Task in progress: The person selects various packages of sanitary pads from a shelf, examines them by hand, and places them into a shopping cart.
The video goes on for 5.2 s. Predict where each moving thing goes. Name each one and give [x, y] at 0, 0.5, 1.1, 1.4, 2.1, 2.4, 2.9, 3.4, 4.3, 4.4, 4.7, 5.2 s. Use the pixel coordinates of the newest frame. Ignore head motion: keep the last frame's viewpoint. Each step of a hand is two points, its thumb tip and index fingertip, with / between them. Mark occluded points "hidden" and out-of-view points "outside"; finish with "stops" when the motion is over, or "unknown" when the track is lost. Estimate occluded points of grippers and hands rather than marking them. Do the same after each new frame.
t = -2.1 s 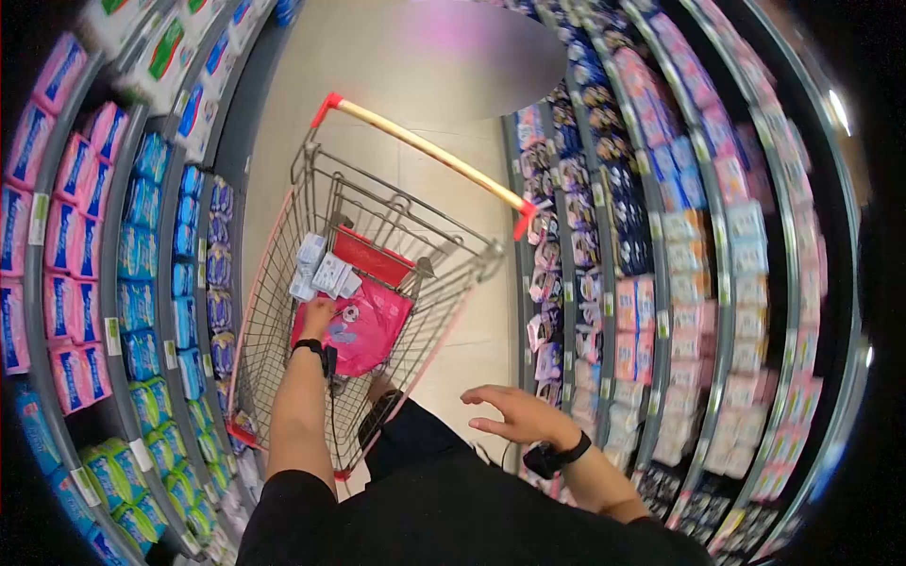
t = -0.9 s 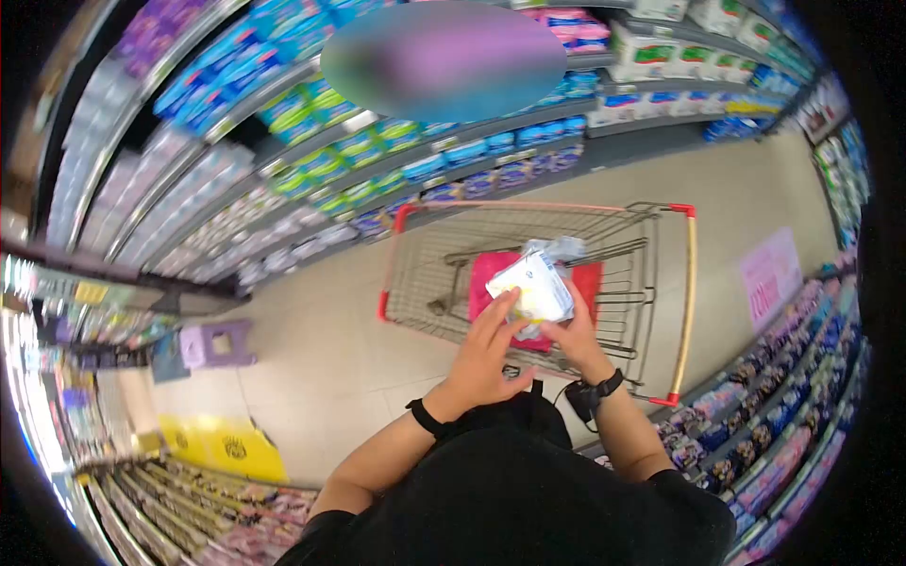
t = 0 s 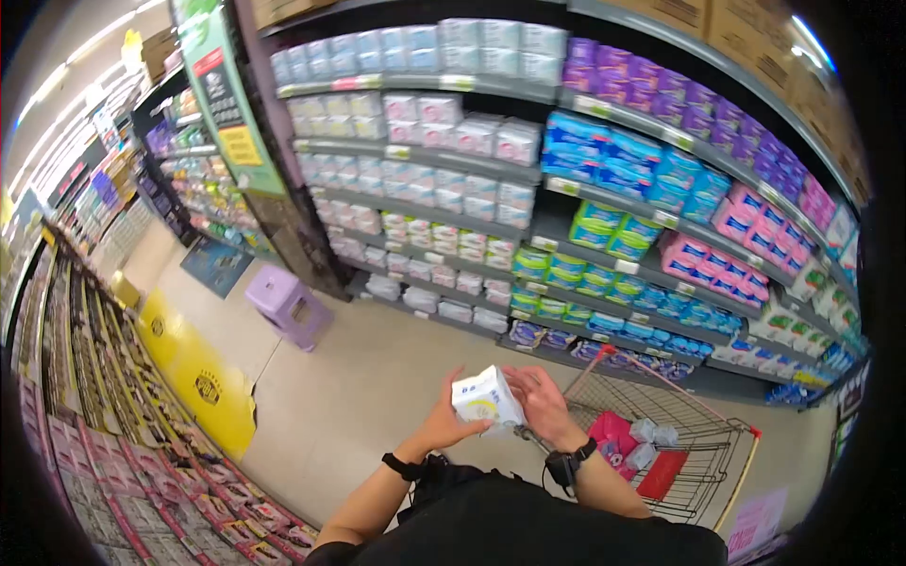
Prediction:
white and yellow sanitary pad pack: [486, 399] [335, 359] [274, 287] [299, 230] [296, 152] [288, 141] [295, 128] stops
left hand: [490, 422]/[465, 369] [334, 378]/[318, 365] [280, 308]/[260, 304] [294, 245]/[284, 236] [286, 163]/[282, 148] [279, 150]/[276, 141] [286, 138]/[283, 127] [288, 133]/[286, 122] [296, 141]/[288, 127] [294, 143]/[285, 128] [309, 217]/[320, 199] [332, 331]/[347, 334]
right hand: [528, 396]/[517, 371] [355, 365]/[355, 339] [281, 282]/[280, 270] [311, 240]/[314, 224] [298, 157]/[310, 145] [287, 148]/[298, 134] [293, 135]/[302, 125] [299, 130]/[306, 119] [296, 134]/[295, 117] [291, 135]/[290, 119] [309, 201]/[316, 193] [340, 335]/[349, 343]

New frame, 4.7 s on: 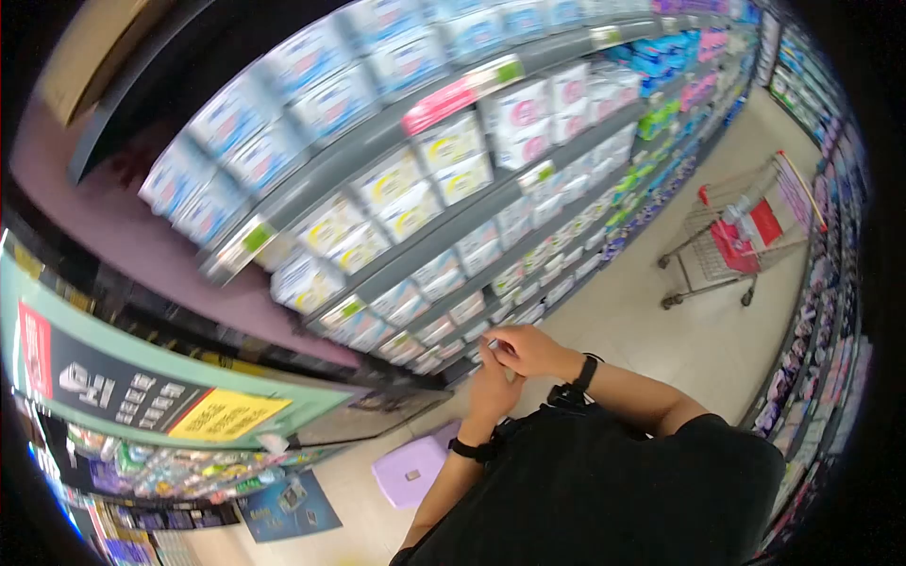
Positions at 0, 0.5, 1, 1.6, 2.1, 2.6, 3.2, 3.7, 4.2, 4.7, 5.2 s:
white and yellow sanitary pad pack: hidden [731, 214] [731, 214] [731, 214] [731, 214] [732, 210] [755, 213] [773, 203] [718, 223] [615, 242] [451, 299]
left hand: [525, 367]/[488, 337] [702, 379]/[698, 367] [761, 362]/[758, 353] [787, 261]/[783, 255] [767, 207]/[764, 207] [743, 213]/[742, 203] [761, 203]/[754, 203] [776, 209]/[769, 188] [741, 245]/[724, 219] [637, 251]/[588, 258] [484, 307]/[431, 322]
right hand: [497, 354]/[483, 337] [690, 378]/[688, 374] [750, 360]/[745, 362] [790, 261]/[787, 261] [790, 234]/[785, 235] [807, 231]/[804, 233] [805, 229]/[803, 231] [785, 207]/[781, 186] [734, 224]/[728, 216] [659, 221]/[606, 196] [498, 279]/[464, 243]

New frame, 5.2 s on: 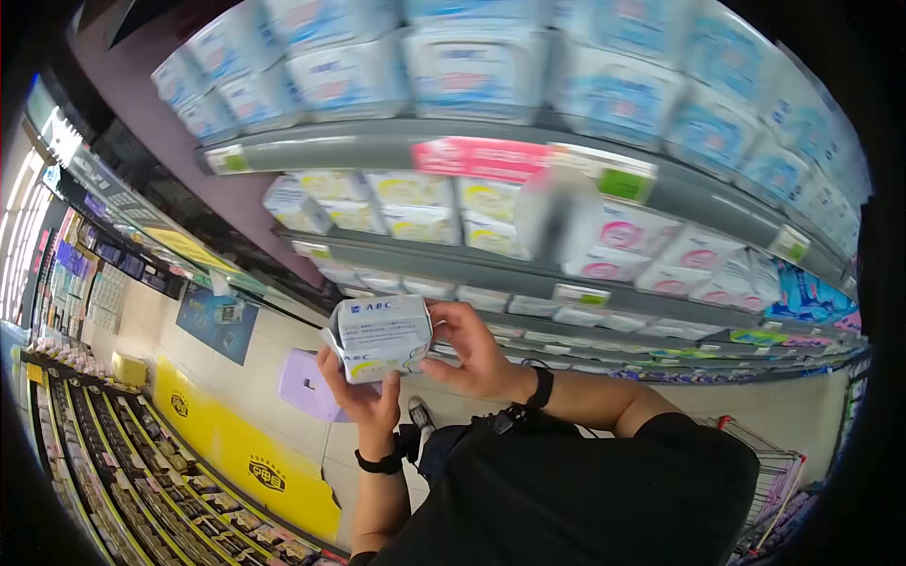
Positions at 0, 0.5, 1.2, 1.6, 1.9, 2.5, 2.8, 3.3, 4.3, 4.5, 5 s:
white and yellow sanitary pad pack: [382, 337] [242, 229] [277, 190] stops
left hand: [400, 370]/[343, 343] [240, 258]/[204, 239] [279, 245]/[254, 199] [280, 237]/[264, 186] [293, 288]/[262, 236] [496, 488]/[539, 464] [578, 558]/[625, 536] [665, 552]/[700, 539] [753, 477]/[758, 458] [736, 509]/[735, 498] [729, 521]/[726, 514]
right hand: [426, 367]/[429, 309] [260, 253]/[262, 223] [274, 237]/[286, 195] [266, 242]/[276, 203] [267, 284]/[269, 251] [469, 497]/[524, 475] outside/[618, 545] [675, 551]/[701, 539] [718, 476]/[714, 478] [722, 480]/[717, 480] [713, 479]/[721, 473]

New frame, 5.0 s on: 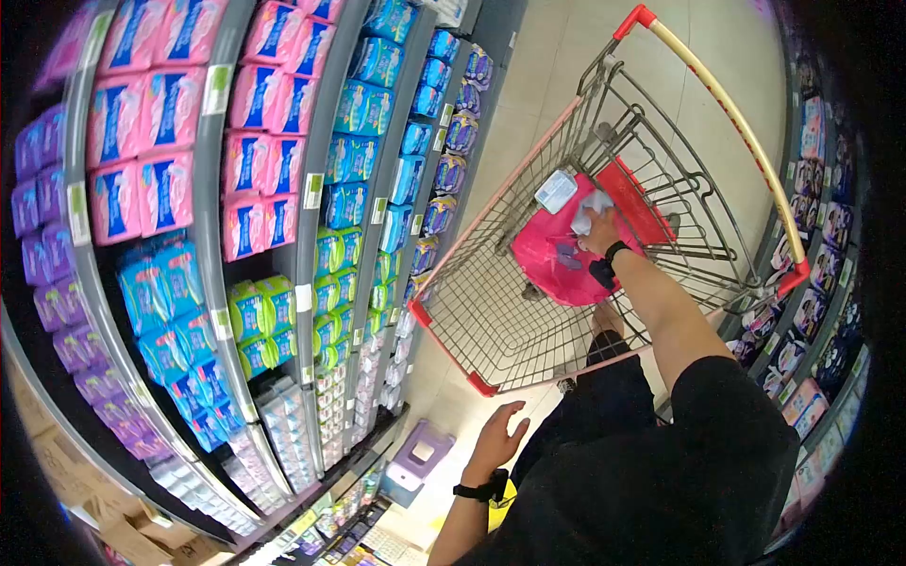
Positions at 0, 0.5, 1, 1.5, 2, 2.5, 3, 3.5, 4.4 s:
white and pink sanitary pad pack: [592, 212] [510, 343] [450, 513] [383, 516] [269, 507] [229, 473] [237, 459] [239, 456] hidden
left hand: [528, 420]/[522, 405] [504, 470]/[496, 456] [455, 525]/[430, 516] [399, 516]/[378, 527] [294, 499]/[284, 511] [254, 479]/[236, 483] [263, 484]/[239, 479] [279, 494]/[274, 496] [430, 558]/[432, 557]
right hand: [581, 239]/[588, 207] [546, 339]/[534, 350] [453, 502]/[449, 492] [378, 506]/[377, 500] [271, 513]/[259, 497] [249, 482]/[224, 469] [237, 466]/[220, 454] [238, 464]/[221, 454] [420, 547]/[422, 538]

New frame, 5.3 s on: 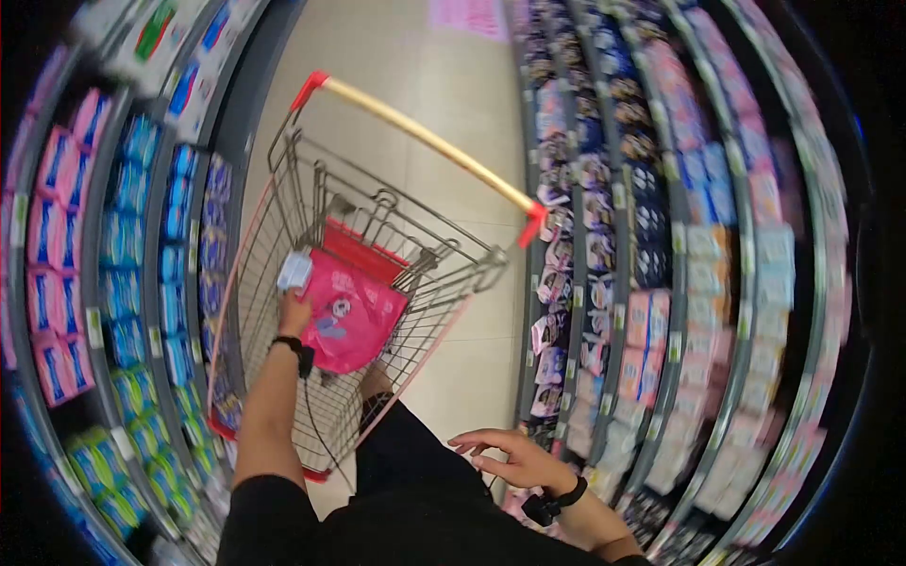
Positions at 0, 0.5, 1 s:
white and blue sanitary pad pack: [294, 272] [304, 270] [323, 281]
left hand: [308, 295]/[298, 287] [317, 286]/[293, 284] [323, 310]/[319, 311]
right hand: [472, 462]/[457, 439] [469, 346]/[454, 336] [446, 303]/[435, 303]

